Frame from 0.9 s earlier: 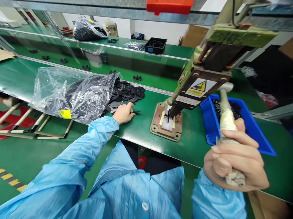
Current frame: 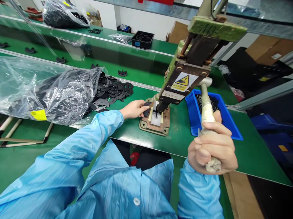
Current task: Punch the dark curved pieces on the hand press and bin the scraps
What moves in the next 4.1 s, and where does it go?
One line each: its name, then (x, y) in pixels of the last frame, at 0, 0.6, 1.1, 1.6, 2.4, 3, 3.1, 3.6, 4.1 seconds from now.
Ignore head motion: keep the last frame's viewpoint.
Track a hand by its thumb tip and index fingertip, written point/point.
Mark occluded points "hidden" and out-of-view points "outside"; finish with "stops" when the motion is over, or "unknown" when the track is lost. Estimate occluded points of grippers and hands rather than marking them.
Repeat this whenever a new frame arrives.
tape-wrapped press lever: (208, 119) (208, 118) (208, 118) (229, 105) (278, 73) stops
dark curved piece: (146, 109) (151, 109) (151, 110) (149, 111) (142, 134) (144, 136) (143, 132) (147, 132) (142, 108)
dark curved piece: (157, 113) (157, 113) (157, 113) (156, 111) (153, 134) (155, 136) (153, 132) (151, 129) hidden
left hand: (149, 107)/(145, 109) (154, 110)/(150, 110) (156, 111)/(152, 111) (155, 110)/(151, 112) (155, 131)/(148, 133) (158, 132)/(149, 133) (156, 129)/(148, 131) (149, 128)/(140, 131) (145, 108)/(137, 112)

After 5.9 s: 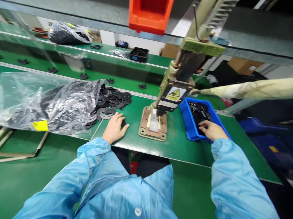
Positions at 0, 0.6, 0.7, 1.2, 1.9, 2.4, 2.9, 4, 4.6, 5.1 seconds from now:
tape-wrapped press lever: (247, 90) (247, 90) (247, 90) (247, 90) (248, 98) (196, 124) (198, 121) (196, 122) stops
dark curved piece: hidden (126, 126) (124, 122) (124, 122) (124, 122) (124, 122) (123, 122) (141, 118) (151, 116) (156, 121)
small black plastic strip: hidden (202, 127) (182, 134) (154, 146) (155, 119) (154, 119) hidden hidden hidden hidden
left hand: (128, 125)/(126, 118) (129, 129)/(128, 120) (136, 134)/(137, 124) (148, 150)/(152, 146) (150, 120)/(153, 119) (149, 119)/(152, 118) (119, 124)/(125, 120) (138, 118)/(135, 123) (152, 113)/(147, 115) (158, 117)/(150, 118)

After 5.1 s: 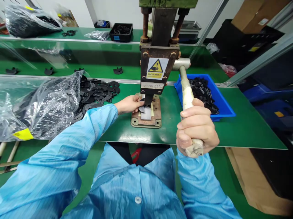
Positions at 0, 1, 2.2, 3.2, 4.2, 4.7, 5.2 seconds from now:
tape-wrapped press lever: (188, 100) (188, 100) (186, 98) (183, 99) (182, 98) (180, 98) (237, 35)
dark curved piece: hidden hidden (104, 101) (136, 103) (142, 104) (142, 105) (141, 107)
left hand: (148, 103)/(140, 105) (147, 102)/(142, 104) (99, 106)/(99, 102) (133, 103)/(129, 102) (143, 103)/(136, 104) (145, 105)/(138, 104) (139, 104)/(133, 106)
right hand: (180, 133)/(182, 135) (180, 132)/(181, 133) (179, 132)/(184, 132) (177, 129)/(182, 132) (179, 130)/(184, 134) (178, 130)/(182, 135) (227, 63)/(257, 34)

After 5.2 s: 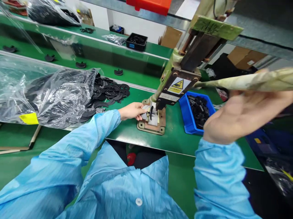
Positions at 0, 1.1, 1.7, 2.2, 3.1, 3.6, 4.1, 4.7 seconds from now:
dark curved piece: (151, 113) (148, 129) (149, 126) (151, 129) hidden hidden hidden hidden
dark curved piece: (146, 113) (141, 128) (145, 130) (142, 127) (138, 78) stops
small black plastic strip: hidden hidden hidden hidden hidden hidden (202, 115) (148, 129)
left hand: (151, 110)/(144, 111) (148, 125)/(140, 124) (149, 130)/(136, 134) (145, 122)/(136, 127) (143, 97)/(141, 98) (140, 113)/(140, 112) (141, 113)/(140, 113) (142, 129)/(143, 122)
right hand: (238, 97)/(258, 84) (148, 132)/(147, 129) (148, 135)/(146, 132) (153, 135)/(153, 127) (173, 133)/(168, 131) (197, 115)/(204, 116) (202, 111)/(207, 115) (152, 132)/(154, 121)

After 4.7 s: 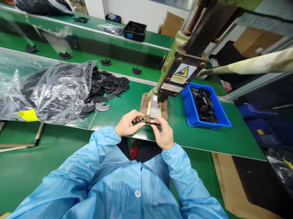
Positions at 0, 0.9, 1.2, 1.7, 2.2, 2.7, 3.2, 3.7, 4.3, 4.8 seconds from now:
tape-wrapped press lever: (247, 66) (247, 66) (247, 66) (247, 66) (274, 64) (267, 61) (248, 85) (201, 106) (202, 103) (202, 106)
dark curved piece: hidden hidden hidden hidden hidden hidden hidden hidden (87, 108) (118, 109)
small black plastic strip: (149, 123) (146, 123) (150, 123) (148, 101) (154, 104) (156, 106) (154, 105) (154, 106) hidden hidden
left hand: (143, 124)/(144, 116) (150, 129)/(143, 128) (156, 131)/(151, 124) (150, 99)/(147, 101) (152, 103)/(151, 101) (155, 107)/(154, 107) (155, 107)/(152, 105) (150, 110)/(149, 105) (89, 112)/(90, 105) (115, 111)/(118, 108)
right hand: (153, 126)/(155, 115) (150, 129)/(147, 120) (157, 132)/(152, 120) (277, 97)/(254, 78) unknown

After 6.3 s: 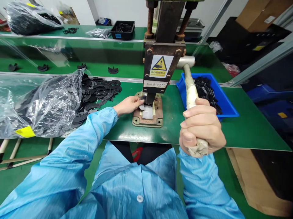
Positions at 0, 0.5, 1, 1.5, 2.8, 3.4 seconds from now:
dark curved piece: hidden hidden hidden (93, 105) (140, 102) (139, 103)
left hand: (147, 101)/(138, 106) (150, 104)/(143, 106) (136, 117)/(137, 115) (91, 107)/(90, 103) (145, 103)/(140, 103) (145, 103)/(139, 102)
right hand: (185, 131)/(185, 132) (189, 131)/(186, 133) (181, 130)/(192, 130) (180, 128)/(192, 127) (186, 129)/(188, 130) (185, 130)/(187, 131)

